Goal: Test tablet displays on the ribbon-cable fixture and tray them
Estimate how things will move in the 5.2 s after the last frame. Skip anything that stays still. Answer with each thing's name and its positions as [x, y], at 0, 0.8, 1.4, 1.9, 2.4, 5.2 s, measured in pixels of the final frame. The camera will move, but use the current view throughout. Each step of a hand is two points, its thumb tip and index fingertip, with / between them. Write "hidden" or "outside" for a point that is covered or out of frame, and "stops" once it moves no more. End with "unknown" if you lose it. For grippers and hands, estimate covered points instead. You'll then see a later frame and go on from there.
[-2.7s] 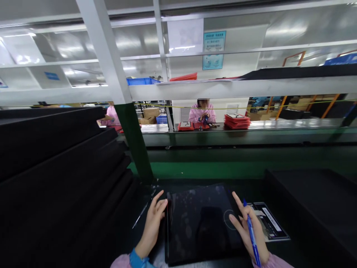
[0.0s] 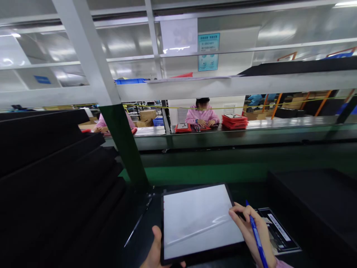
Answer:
tablet display with silver back: [201, 222] [204, 221] [201, 219] [200, 219] [195, 217] hidden
blue pen: [257, 235] [262, 235] [272, 232] [192, 243] [247, 235] hidden
clear protective film: [200, 218] [206, 184] hidden hidden hidden hidden
left hand: [160, 224]/[184, 235] [170, 218]/[187, 224] [166, 212]/[189, 219] [164, 215]/[185, 215] [168, 215]/[176, 223] unknown
right hand: [230, 209]/[248, 223] [239, 205]/[253, 216] [246, 204]/[249, 213] [191, 245]/[186, 248] [231, 216]/[238, 225] unknown

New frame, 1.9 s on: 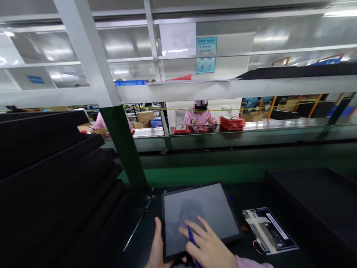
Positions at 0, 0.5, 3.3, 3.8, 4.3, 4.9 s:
tablet display with silver back: [200, 220] [195, 218] hidden hidden [205, 243] [208, 254]
blue pen: [193, 244] [247, 234] hidden hidden hidden [267, 250]
orange ribbon cable: [244, 229] hidden hidden hidden hidden [232, 228]
left hand: [164, 216]/[185, 216] [168, 217]/[177, 224] unknown
right hand: [192, 246]/[187, 249] [231, 216]/[238, 225] unknown

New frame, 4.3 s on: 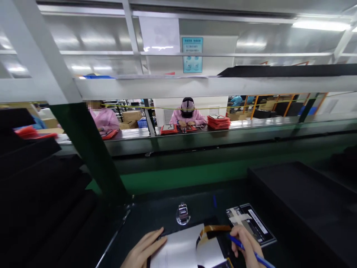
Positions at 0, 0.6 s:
tablet display with silver back: [189, 249] [190, 261]
left hand: [144, 247]/[166, 236] [173, 227]/[184, 213]

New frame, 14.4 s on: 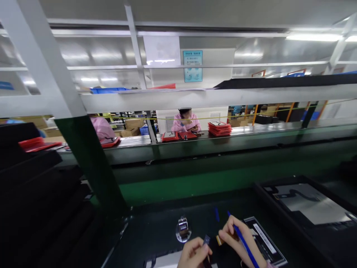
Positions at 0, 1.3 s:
tablet display with silver back: [176, 261] outside
blue pen: [243, 240] [236, 251]
orange ribbon cable: [220, 240] [216, 254]
left hand: [207, 242]/[209, 254] [213, 261]/outside
right hand: [218, 227]/[232, 233] [208, 242]/[227, 248]

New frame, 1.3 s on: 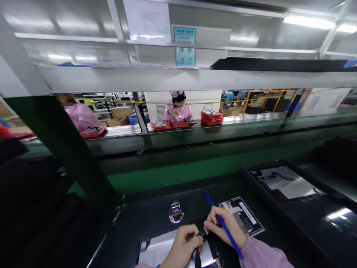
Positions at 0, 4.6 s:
blue pen: [224, 226] [243, 215]
right hand: [200, 221]/[217, 224] [233, 205]/[226, 203]

